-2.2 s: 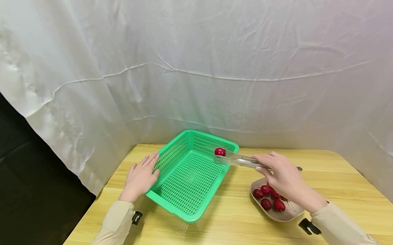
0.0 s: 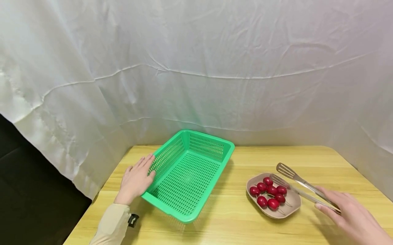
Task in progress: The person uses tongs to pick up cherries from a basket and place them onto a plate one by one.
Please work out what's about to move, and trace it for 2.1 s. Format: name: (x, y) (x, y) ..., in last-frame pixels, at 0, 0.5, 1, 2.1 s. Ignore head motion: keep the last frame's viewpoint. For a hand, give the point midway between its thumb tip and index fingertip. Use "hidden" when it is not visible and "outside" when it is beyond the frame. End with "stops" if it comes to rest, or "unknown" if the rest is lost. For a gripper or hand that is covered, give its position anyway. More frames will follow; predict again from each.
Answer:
metal tongs: (313, 195) (316, 189) (320, 188) hidden
right hand: (315, 197) (316, 190) (321, 191) unknown

